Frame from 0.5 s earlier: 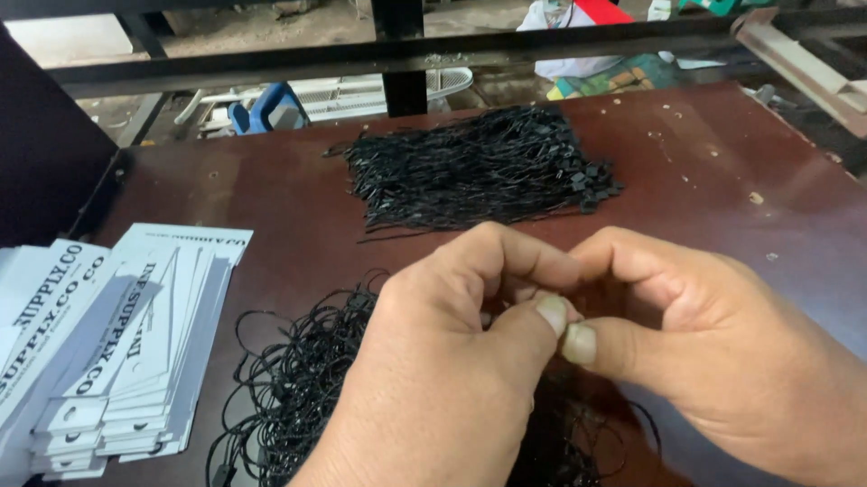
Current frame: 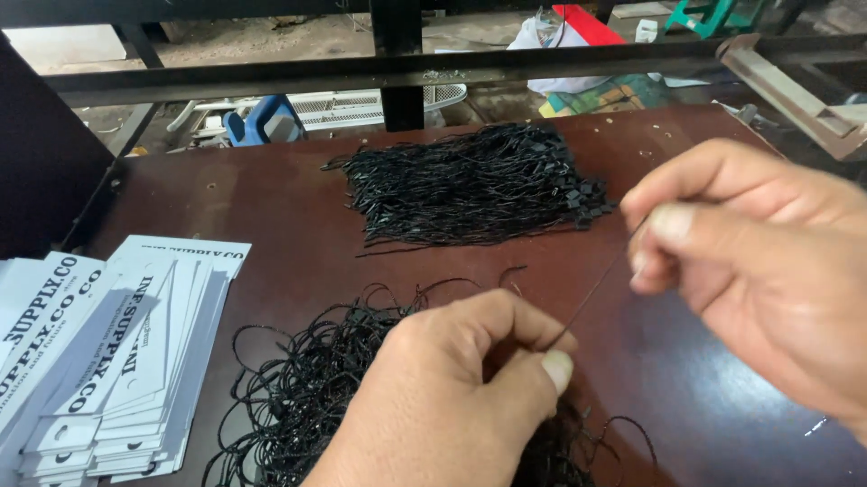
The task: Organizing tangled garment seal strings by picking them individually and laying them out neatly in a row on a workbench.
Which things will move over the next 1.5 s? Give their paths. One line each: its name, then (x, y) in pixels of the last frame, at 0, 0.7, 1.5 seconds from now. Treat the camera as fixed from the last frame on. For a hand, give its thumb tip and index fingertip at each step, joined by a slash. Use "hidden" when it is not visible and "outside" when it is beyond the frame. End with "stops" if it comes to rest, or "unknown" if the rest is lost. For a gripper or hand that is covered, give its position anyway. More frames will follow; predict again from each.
black seal string: (601, 280) (554, 260) (541, 286)
left hand: (521, 300)/(535, 313) (439, 256)/(456, 269) (385, 316)/(398, 318)
right hand: (635, 251)/(630, 252) (677, 245)/(672, 235) (681, 267)/(675, 252)

